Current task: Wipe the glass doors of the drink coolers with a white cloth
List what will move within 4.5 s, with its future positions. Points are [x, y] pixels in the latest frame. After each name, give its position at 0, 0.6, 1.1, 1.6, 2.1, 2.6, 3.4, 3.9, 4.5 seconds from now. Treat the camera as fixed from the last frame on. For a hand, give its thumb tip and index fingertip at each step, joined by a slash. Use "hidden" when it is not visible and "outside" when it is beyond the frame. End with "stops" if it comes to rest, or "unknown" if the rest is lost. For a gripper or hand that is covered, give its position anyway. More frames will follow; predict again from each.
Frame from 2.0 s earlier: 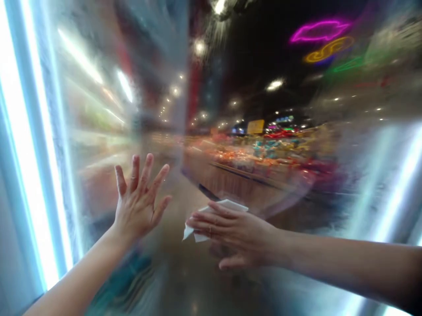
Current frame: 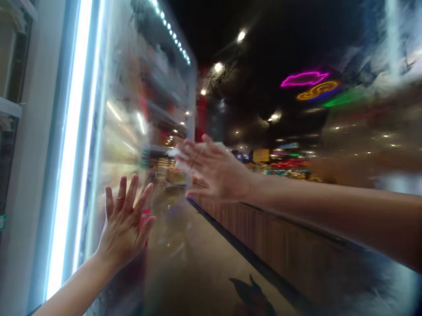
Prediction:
white cloth: [196, 158] [285, 224] [337, 228] [302, 273] [240, 308] [231, 281] [241, 282] [343, 301] outside
left hand: [151, 213]/[152, 188] [235, 238]/[244, 204] [249, 251]/[261, 217] [206, 285]/[212, 255] unknown
right hand: [187, 191]/[176, 155] [274, 274]/[257, 211] [312, 271]/[307, 215] outside/[261, 270] outside/[211, 295] outside/[201, 280] [208, 314]/[212, 271] outside/[325, 310] outside

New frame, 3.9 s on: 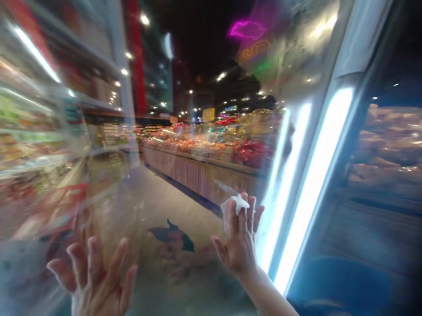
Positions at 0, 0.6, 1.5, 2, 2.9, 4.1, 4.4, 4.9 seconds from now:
white cloth: [237, 209] [247, 247] [184, 209] [98, 123] outside [67, 151] [63, 89] [93, 204]
right hand: [209, 245]/[226, 219] [222, 256]/[244, 225] [172, 245]/[156, 222] [99, 205]/[64, 160] outside [64, 189]/[3, 132] [68, 171]/[45, 108] [87, 252]/[53, 199]

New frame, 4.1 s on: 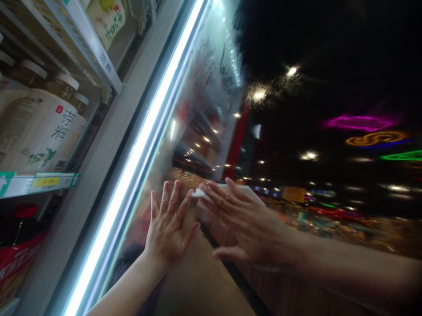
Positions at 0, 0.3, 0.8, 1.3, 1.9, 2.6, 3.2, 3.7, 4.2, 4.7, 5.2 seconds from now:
white cloth: [229, 197] [252, 162] [224, 248] [243, 291] outside outside outside outside outside outside outside
left hand: [194, 219]/[192, 191] [191, 218]/[190, 190] [175, 247]/[175, 218] [168, 308]/[162, 277] [168, 310]/[158, 277] outside outside outside outside outside outside
right hand: [212, 222]/[203, 173] [226, 212]/[225, 166] [208, 302]/[200, 226] outside/[205, 282] outside outside outside outside outside outside outside

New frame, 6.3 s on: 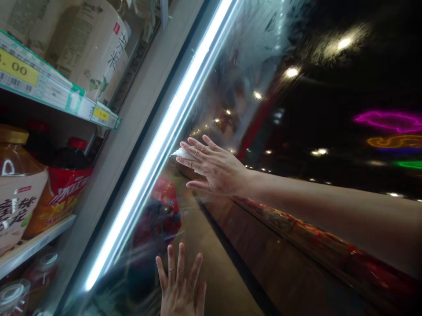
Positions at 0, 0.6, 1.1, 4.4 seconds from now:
white cloth: [191, 154] [204, 176] [173, 160] [386, 212]
left hand: [200, 279]/[200, 256] [201, 279]/[199, 257] [201, 280]/[199, 257] [300, 180]/[361, 137]
right hand: [186, 194]/[175, 166] [203, 206]/[185, 173] [159, 214]/[156, 177] [342, 219]/[361, 177]

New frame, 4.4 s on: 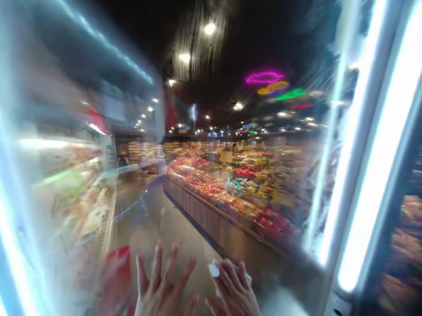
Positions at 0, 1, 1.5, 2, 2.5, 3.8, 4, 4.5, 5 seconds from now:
white cloth: [228, 275] [241, 150] [164, 132] [130, 155] [84, 122] [281, 53] [244, 127] [317, 99] [237, 136]
left hand: [182, 279]/[193, 257] [162, 228]/[167, 199] [124, 197]/[118, 165] [115, 193]/[102, 163] [132, 196]/[125, 174] [180, 168]/[177, 129] [212, 165]/[212, 122] [216, 170]/[217, 132] [180, 193]/[183, 158]
right hand: [217, 276]/[213, 255] [226, 196]/[218, 165] [163, 189]/[148, 145] [136, 187]/[111, 144] [94, 151]/[65, 114] [231, 95]/[249, 31] [236, 152]/[248, 86] [259, 152]/[287, 88] [230, 184]/[232, 121]

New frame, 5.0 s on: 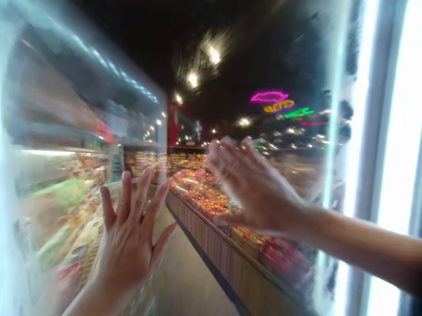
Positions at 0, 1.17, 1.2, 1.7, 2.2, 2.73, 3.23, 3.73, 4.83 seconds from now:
white cloth: [226, 163] [60, 176] [58, 181] [99, 145] [126, 238] [164, 251] [144, 244] [115, 306] [37, 231]
left hand: [166, 218]/[167, 184] [123, 281]/[101, 255] [128, 284]/[104, 258] [113, 287]/[94, 259] [136, 290]/[131, 237] [193, 261]/[191, 226] [165, 256]/[167, 231] [136, 278]/[145, 261] [77, 231]/[57, 204]
right hand: [219, 215]/[219, 150] [53, 195]/[34, 151] [55, 199]/[32, 160] [100, 203]/[75, 160] [138, 252]/[131, 231] [220, 255]/[234, 228] [221, 259]/[232, 233] [216, 273]/[225, 247] [194, 260]/[199, 240]

